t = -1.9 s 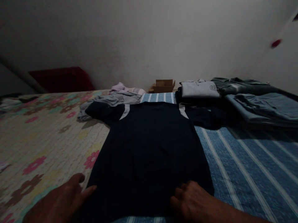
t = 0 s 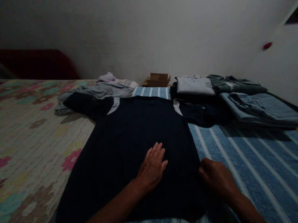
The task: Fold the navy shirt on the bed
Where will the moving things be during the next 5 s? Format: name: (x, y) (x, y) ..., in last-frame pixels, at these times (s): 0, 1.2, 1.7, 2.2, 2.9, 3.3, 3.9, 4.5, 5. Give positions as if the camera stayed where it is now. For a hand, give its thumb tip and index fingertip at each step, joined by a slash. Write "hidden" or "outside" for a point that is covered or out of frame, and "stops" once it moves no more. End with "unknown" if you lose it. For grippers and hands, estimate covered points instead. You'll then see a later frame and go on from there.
left hand: (165, 162)/(165, 151) (168, 171)/(166, 152) (169, 173)/(164, 156) (165, 151)/(161, 139) (167, 153)/(161, 140) (168, 150)/(162, 136) (144, 134)/(146, 132) (134, 124)/(136, 124) (138, 122)/(136, 121)
right hand: (202, 167)/(202, 172) (175, 167)/(178, 150) (182, 171)/(184, 153) (165, 156)/(167, 141) (167, 159)/(167, 145) stops

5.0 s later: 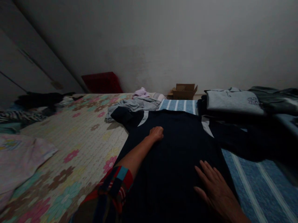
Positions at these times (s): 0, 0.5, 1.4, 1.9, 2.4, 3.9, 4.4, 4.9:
left hand: (165, 134)/(162, 133) (155, 134)/(157, 136) (158, 134)/(159, 134) (146, 138)/(149, 141) (149, 141)/(149, 143) (167, 196)/(172, 195) (189, 120)/(184, 116) (189, 121)/(181, 116)
right hand: (196, 187)/(194, 169) (195, 187)/(194, 169) (196, 188)/(195, 169) (196, 187)/(195, 169) (196, 188)/(196, 170) (194, 185)/(193, 166) (191, 183)/(188, 166) unknown

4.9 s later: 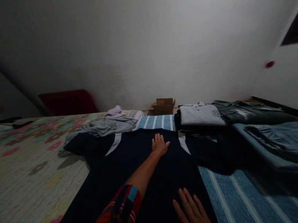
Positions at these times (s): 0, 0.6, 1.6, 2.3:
navy long-sleeved shirt: (145, 178) (145, 178) (148, 177) (140, 186)
left hand: (168, 141)/(161, 136) (172, 140)/(167, 135) (227, 159)/(227, 152) (201, 138)/(202, 133)

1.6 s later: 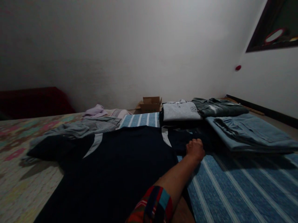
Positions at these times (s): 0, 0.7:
navy long-sleeved shirt: (128, 173) (120, 182)
left hand: (201, 149)/(201, 144) (179, 133)/(180, 128)
right hand: (161, 203)/(157, 188) (190, 214)/(188, 190)

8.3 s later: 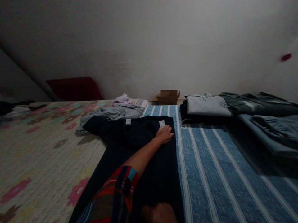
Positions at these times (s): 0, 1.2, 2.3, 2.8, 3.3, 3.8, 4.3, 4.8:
navy long-sleeved shirt: (142, 161) (142, 161) (143, 169) (143, 169) (140, 173) (139, 176) stops
left hand: (173, 134)/(172, 129) (163, 182)/(164, 173) outside outside outside outside outside outside
right hand: outside/(143, 220) (180, 201)/(176, 205) (166, 202)/(160, 203) (166, 201)/(160, 201) (167, 214)/(160, 207) outside outside outside

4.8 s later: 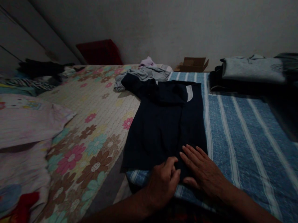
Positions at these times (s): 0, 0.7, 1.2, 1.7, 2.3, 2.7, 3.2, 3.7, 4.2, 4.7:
navy long-sleeved shirt: (168, 123) (168, 123) (168, 123) (168, 123) (168, 123) (168, 123) (168, 123) (163, 112) (161, 111) (160, 111)
left hand: (178, 171)/(180, 162) (174, 163)/(180, 164) (186, 162)/(193, 163) (190, 164)/(187, 150) (182, 156)/(185, 148) (180, 154)/(180, 144) (152, 87)/(148, 83) (137, 74)/(136, 75) (124, 82)/(122, 85) (122, 94)/(120, 98)
right hand: (184, 178)/(179, 155) (185, 176)/(180, 155) (186, 145)/(183, 132) (177, 136)/(177, 123) (177, 122)/(181, 112) (176, 115)/(181, 107) (175, 115)/(180, 108) (175, 114)/(180, 107) (177, 112)/(180, 109) (177, 96)/(176, 92)

